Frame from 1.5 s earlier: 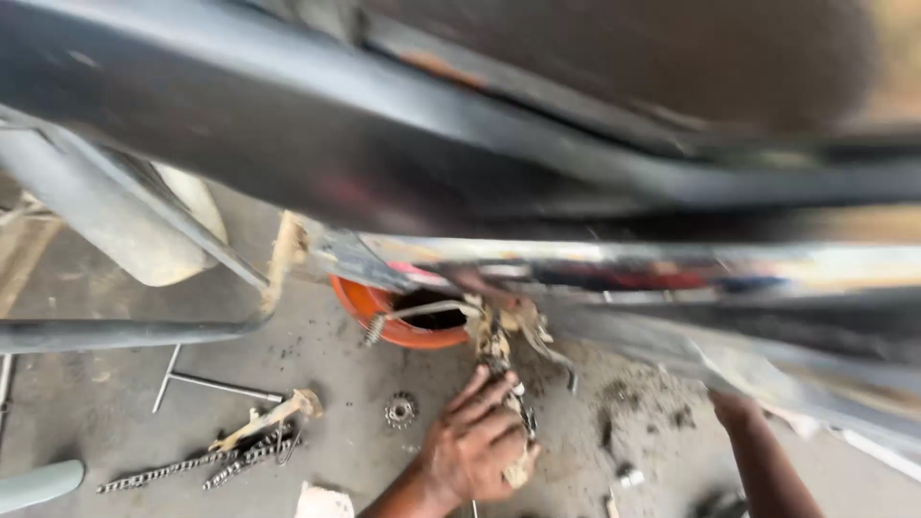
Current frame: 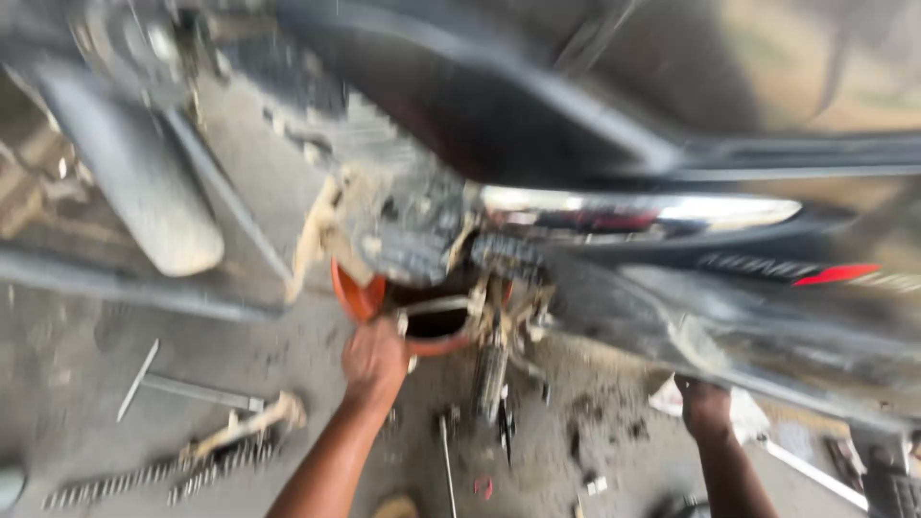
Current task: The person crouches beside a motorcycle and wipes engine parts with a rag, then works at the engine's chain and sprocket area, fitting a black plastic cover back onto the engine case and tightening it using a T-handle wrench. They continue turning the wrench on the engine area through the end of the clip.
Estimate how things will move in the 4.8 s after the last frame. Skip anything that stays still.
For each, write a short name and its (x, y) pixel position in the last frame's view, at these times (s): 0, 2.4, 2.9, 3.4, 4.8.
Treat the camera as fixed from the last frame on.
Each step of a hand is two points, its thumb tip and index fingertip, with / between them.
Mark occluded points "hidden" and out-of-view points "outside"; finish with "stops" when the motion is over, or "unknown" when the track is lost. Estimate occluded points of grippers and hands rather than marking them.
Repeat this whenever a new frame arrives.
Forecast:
black plastic sprocket cover: hidden outside outside outside (704, 517)
left hand: (389, 336)/(391, 335) outside outside/(554, 509) (497, 507)/(481, 494) outside/(580, 505)

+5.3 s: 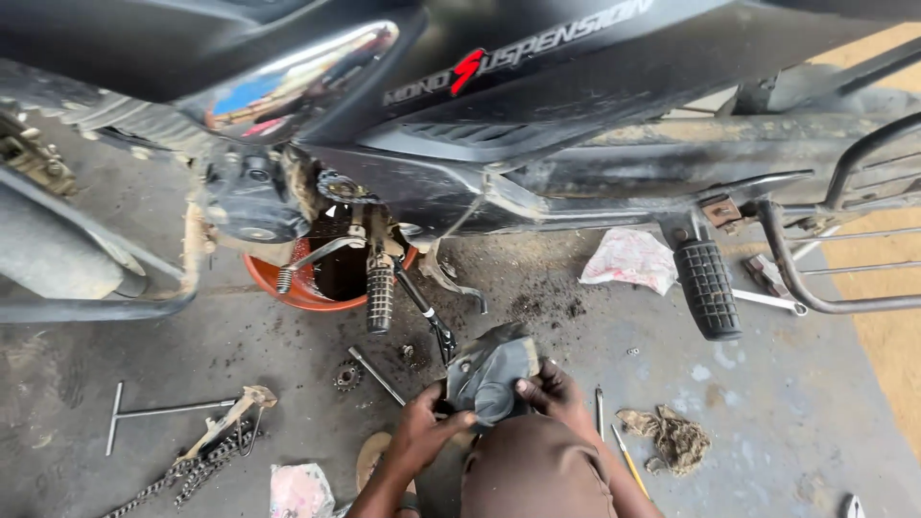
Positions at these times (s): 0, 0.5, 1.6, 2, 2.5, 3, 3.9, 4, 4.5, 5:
black plastic sprocket cover: (491, 377) (409, 376) (344, 218) (335, 209) (343, 219) (340, 210) (327, 206) (328, 206) (326, 197) (321, 198)
left hand: (471, 417)/(464, 392) (369, 431)/(331, 377) (313, 264)/(298, 225) (314, 253)/(302, 214) (312, 248)/(298, 201) (306, 244)/(285, 200) (321, 239)/(279, 192) (319, 239)/(277, 190) (307, 232)/(273, 181) (305, 226)/(272, 185)
right hand: (521, 382)/(518, 375) (474, 406)/(462, 366) (371, 254)/(383, 266) (362, 244)/(378, 253) (361, 254)/(371, 260) (370, 242)/(377, 247) (354, 243)/(379, 219) (347, 259)/(387, 215) (356, 220)/(363, 230) (342, 216)/(348, 232)

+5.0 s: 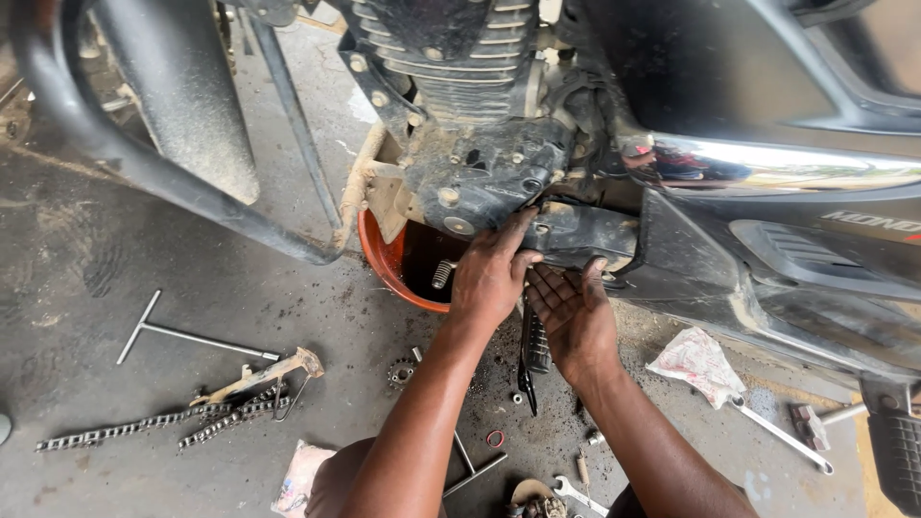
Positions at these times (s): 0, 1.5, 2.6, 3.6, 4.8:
black plastic sprocket cover: (583, 236) (531, 244) (554, 243) (575, 229) (565, 249)
left hand: (538, 252)/(531, 203) (512, 266)/(498, 248) (517, 254)/(499, 235) (547, 249)/(519, 219) (547, 259)/(526, 239)
right hand: (594, 259)/(554, 266) (540, 268)/(538, 217) (558, 289)/(532, 289) (572, 317)/(569, 305) (598, 285)/(600, 286)

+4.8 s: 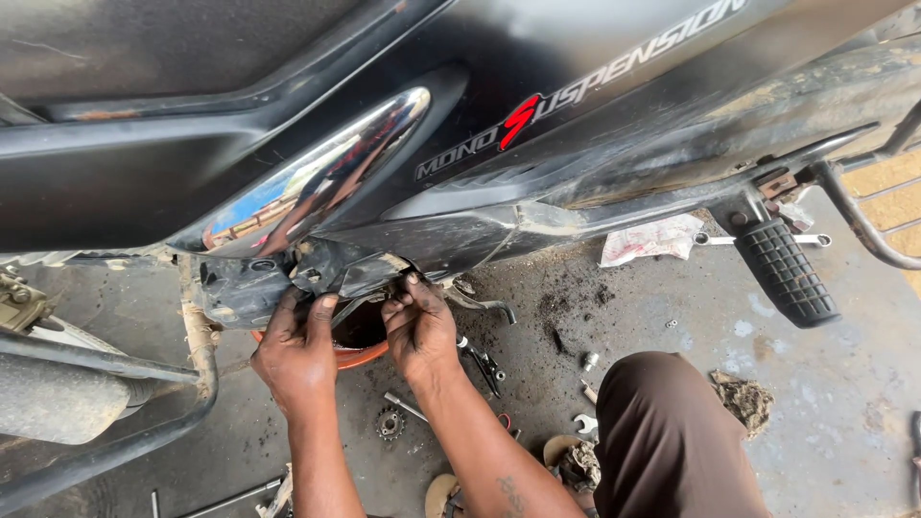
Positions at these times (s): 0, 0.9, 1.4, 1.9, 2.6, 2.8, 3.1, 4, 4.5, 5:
black plastic sprocket cover: (350, 269) (343, 259) (356, 265) (367, 266) (351, 264) (345, 263) (344, 256) (341, 248) (347, 242) (340, 249)
left hand: (327, 295)/(301, 287) (325, 289)/(284, 281) (327, 303)/(267, 284) (300, 286)/(294, 272) (299, 283)/(285, 270) (295, 280)/(285, 268) (294, 278)/(283, 267) (287, 274)/(276, 263) (304, 296)/(290, 286) (299, 293)/(296, 287)
right hand: (412, 276)/(418, 274) (408, 266)/(393, 267) (413, 279)/(397, 278) (409, 279)/(390, 274) (400, 278)/(371, 270) (405, 280)/(368, 267) (406, 274)/(376, 259) (374, 267)/(367, 262) (381, 264)/(366, 264) (364, 310)/(383, 262)

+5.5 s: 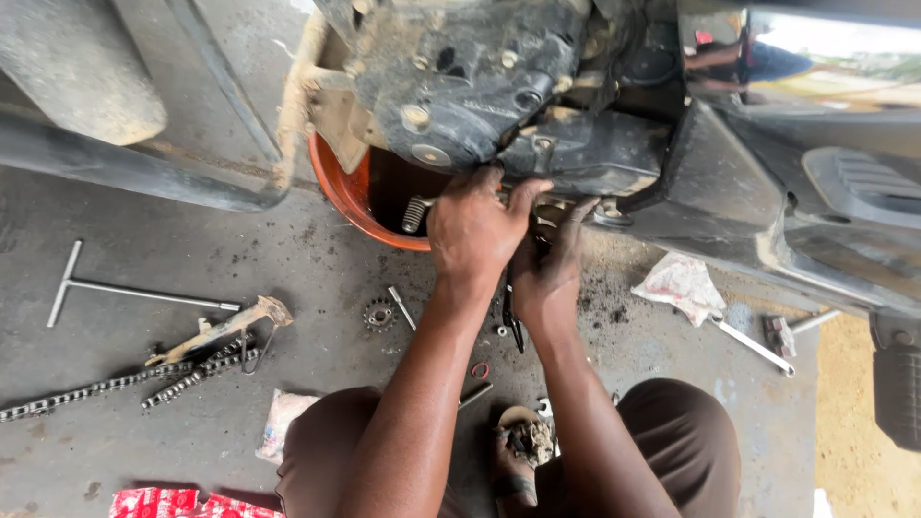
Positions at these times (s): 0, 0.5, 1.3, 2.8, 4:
black plastic sprocket cover: (583, 154) (554, 165) (541, 182) (514, 208) (522, 190)
left hand: (546, 180)/(498, 176) (539, 196)/(498, 193) (563, 209)/(510, 211) (493, 230)/(455, 205) (493, 218)/(492, 204)
right hand: (533, 237)/(594, 193) (561, 229)/(534, 244) (551, 220)/(547, 240) (497, 245)/(515, 179) (481, 218)/(510, 145)

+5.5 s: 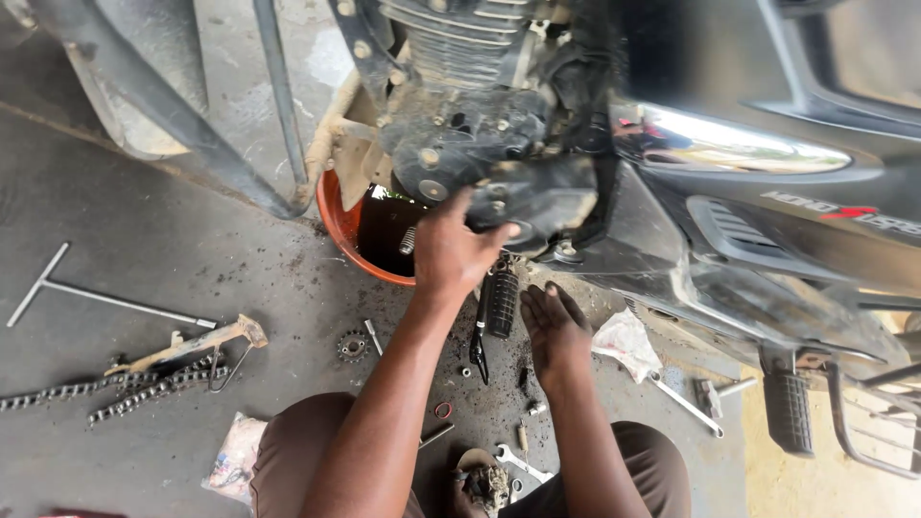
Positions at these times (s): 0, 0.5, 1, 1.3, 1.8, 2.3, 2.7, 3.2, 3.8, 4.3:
black plastic sprocket cover: (532, 199) (554, 197) (560, 190) (557, 190) (550, 199) (560, 220) (561, 213) (555, 209) (549, 219) (571, 221)
left hand: (517, 229)/(490, 198) (540, 230)/(509, 210) (551, 231)/(524, 197) (544, 223)/(530, 173) (528, 233)/(524, 184) (526, 236)/(529, 185) (524, 226)/(525, 177) (517, 224)/(516, 170) (526, 232)/(528, 179) (545, 233)/(552, 174)
right hand: (557, 292)/(549, 284) (547, 252)/(528, 241) (543, 248)/(541, 235) (542, 249)/(542, 240) (531, 253)/(554, 242) (532, 257)/(554, 245) (530, 258)/(558, 247) (540, 256)/(548, 251) (562, 257)/(577, 249) (587, 259)/(592, 263)

